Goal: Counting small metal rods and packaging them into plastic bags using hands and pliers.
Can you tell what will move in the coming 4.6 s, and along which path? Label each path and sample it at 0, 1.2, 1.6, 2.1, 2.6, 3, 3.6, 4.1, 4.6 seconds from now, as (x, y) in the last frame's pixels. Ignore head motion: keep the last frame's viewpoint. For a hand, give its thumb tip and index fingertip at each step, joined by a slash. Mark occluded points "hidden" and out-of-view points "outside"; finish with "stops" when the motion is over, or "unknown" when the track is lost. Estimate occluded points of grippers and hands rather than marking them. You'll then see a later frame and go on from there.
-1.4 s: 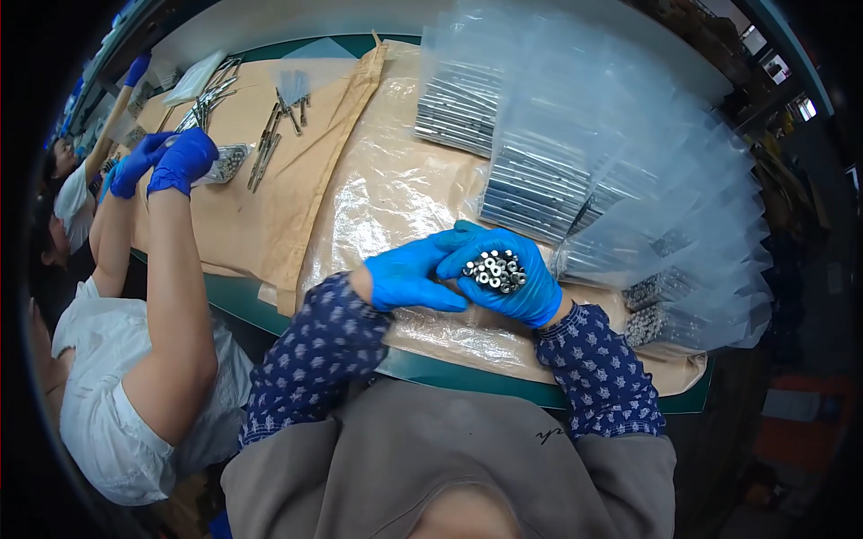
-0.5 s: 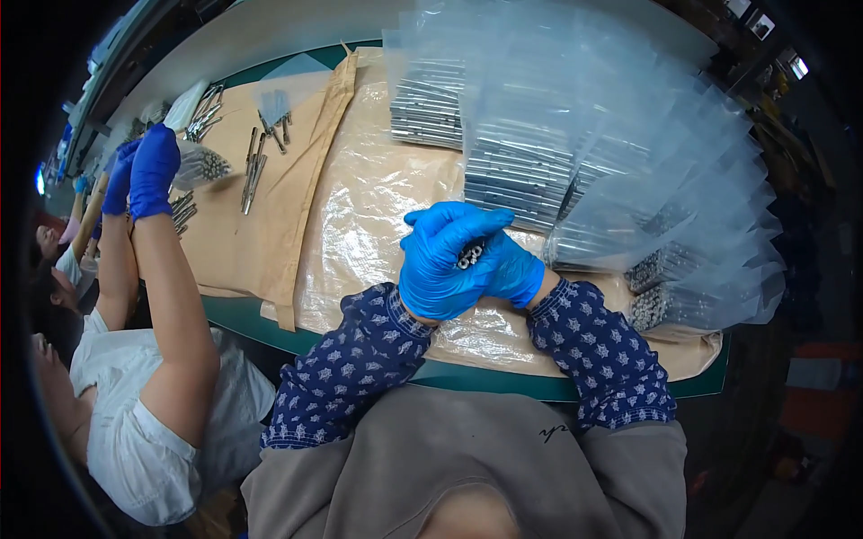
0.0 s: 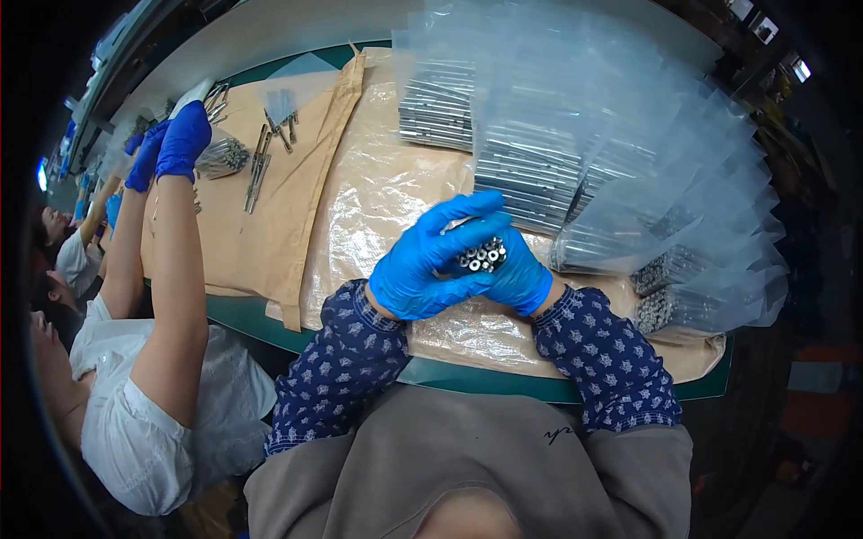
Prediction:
thick bundle of metal rods: (480, 255) (476, 250) (468, 248) (455, 270) (481, 253) (493, 259) (784, 179) (632, 172) (630, 186)
left hand: (491, 273)/(504, 217) (509, 263)/(510, 221) (501, 259)/(484, 188) (485, 267)/(490, 239) (516, 279)/(512, 234) (490, 256)/(493, 175) (598, 239)/(618, 221) (597, 204)/(620, 204) (580, 209)/(608, 213)
right hand: (449, 270)/(445, 235) (452, 286)/(450, 232) (447, 282)/(440, 250) (440, 288)/(429, 240) (458, 292)/(445, 261) (463, 296)/(460, 262) (715, 212)/(715, 166) (618, 222)/(600, 181) (623, 229)/(611, 203)

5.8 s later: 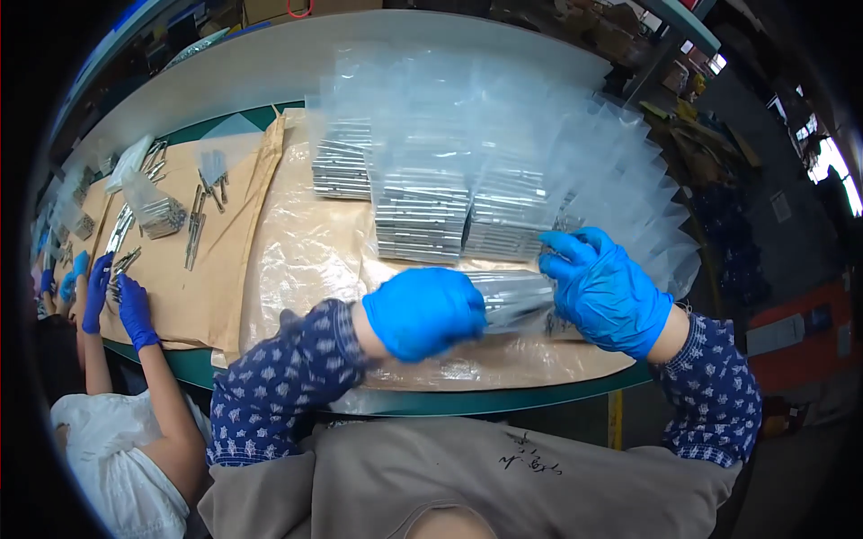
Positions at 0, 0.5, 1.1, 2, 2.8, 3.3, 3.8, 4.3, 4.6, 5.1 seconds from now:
clear plastic bag of rods: (510, 299) (514, 259) (516, 246) (508, 245) stops
left hand: (462, 317)/(478, 314) (477, 250)/(474, 241) (496, 248)/(499, 237) (493, 209)/(509, 160) (333, 349)/(336, 336) (304, 339)/(306, 326) (270, 346)/(276, 337) (269, 356)/(272, 340) (272, 360)/(277, 347) (265, 366)/(273, 350)
right hand: (567, 292)/(567, 284) (580, 252)/(585, 248) (567, 256)/(582, 240) (581, 235)/(585, 217) (433, 349)/(420, 333) (434, 347)/(418, 335) (423, 341)/(408, 333) (428, 349)/(411, 341) stops

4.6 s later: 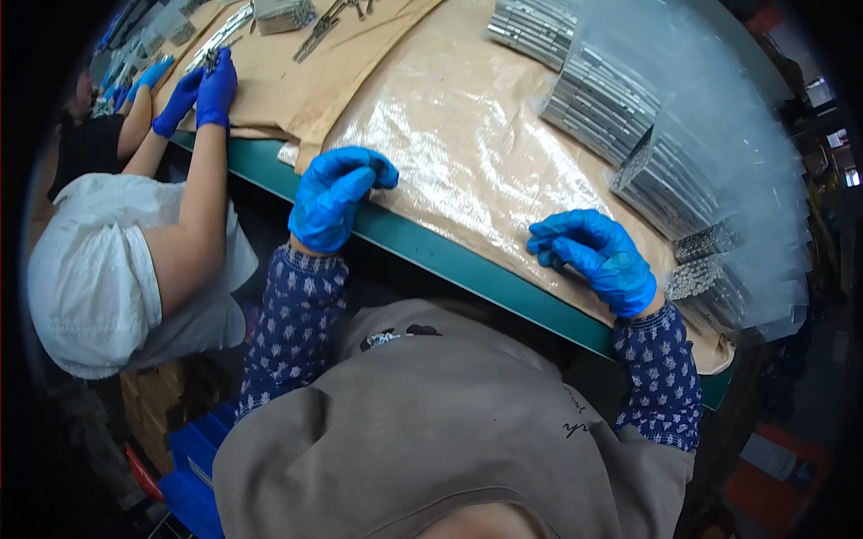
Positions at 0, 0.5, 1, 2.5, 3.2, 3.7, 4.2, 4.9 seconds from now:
left hand: (363, 176)/(376, 164) (350, 178)/(368, 165) (561, 237)/(576, 224) (564, 231)/(574, 230) (569, 216)/(581, 211) outside (408, 24)/(417, 24) (402, 40)/(413, 36)
right hand: (562, 245)/(544, 227) (558, 249)/(541, 230) (560, 254)/(543, 236) (580, 251)/(568, 241) (581, 238)/(568, 229) (441, 21)/(423, 15) outside outside

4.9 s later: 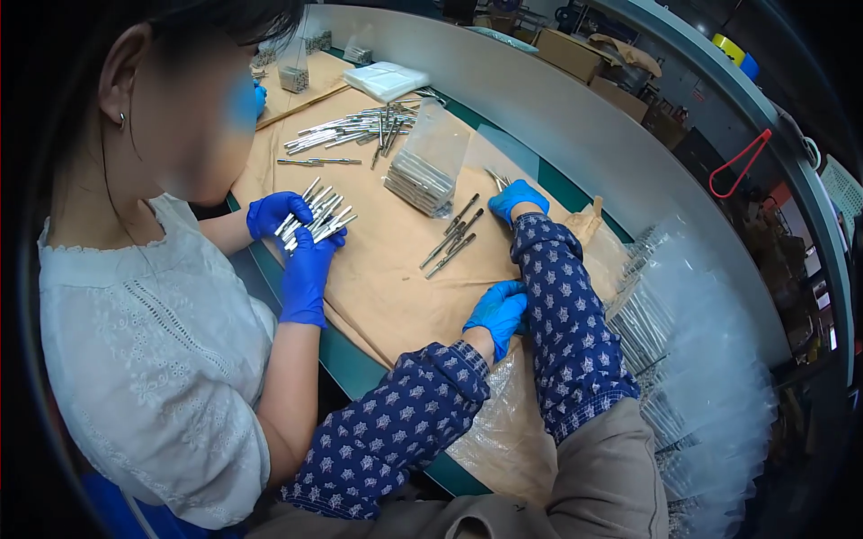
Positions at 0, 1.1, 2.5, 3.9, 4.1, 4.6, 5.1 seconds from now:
small handful of metal rods: (500, 183) (591, 257) (616, 305) (596, 322) (580, 320) (560, 333) (581, 324)
left hand: (522, 296)/(527, 287) (536, 304)/(541, 295) (555, 336)/(556, 325) (549, 307)/(550, 298) (539, 300)/(539, 288) (515, 270)/(532, 275) (529, 289)/(536, 279)
right hand: (496, 198)/(510, 200) (578, 238)/(571, 251) (589, 288)/(580, 288) (565, 310)/(553, 296) (549, 319)/(538, 305) (539, 343)/(523, 335) (553, 330)/(538, 320)

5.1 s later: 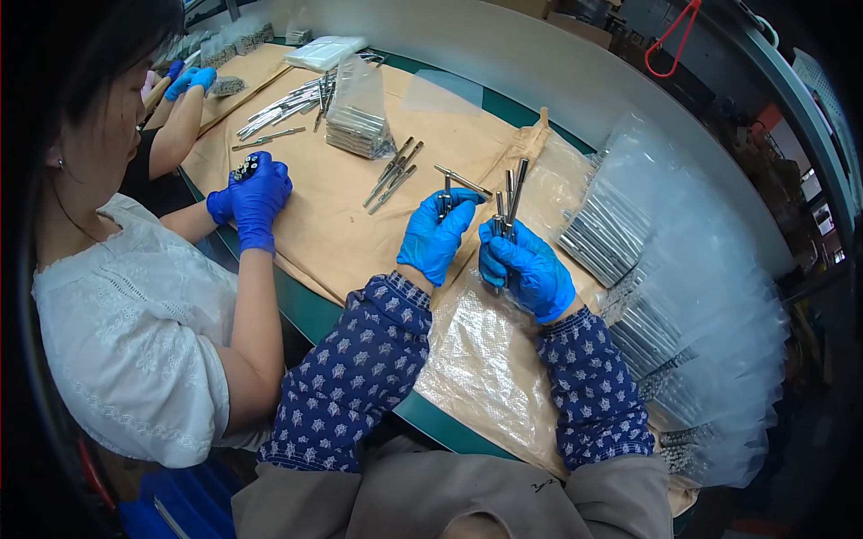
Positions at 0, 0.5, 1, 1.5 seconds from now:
small handful of metal rods: (504, 218) (488, 226) (456, 226) (472, 227)
left hand: (467, 205)/(475, 194) (475, 211)/(480, 209) (407, 172)/(428, 176) (414, 169)/(435, 170)
right hand: (496, 239)/(480, 234) (485, 253)/(471, 247) (483, 255)/(456, 248) (482, 251)/(457, 251)

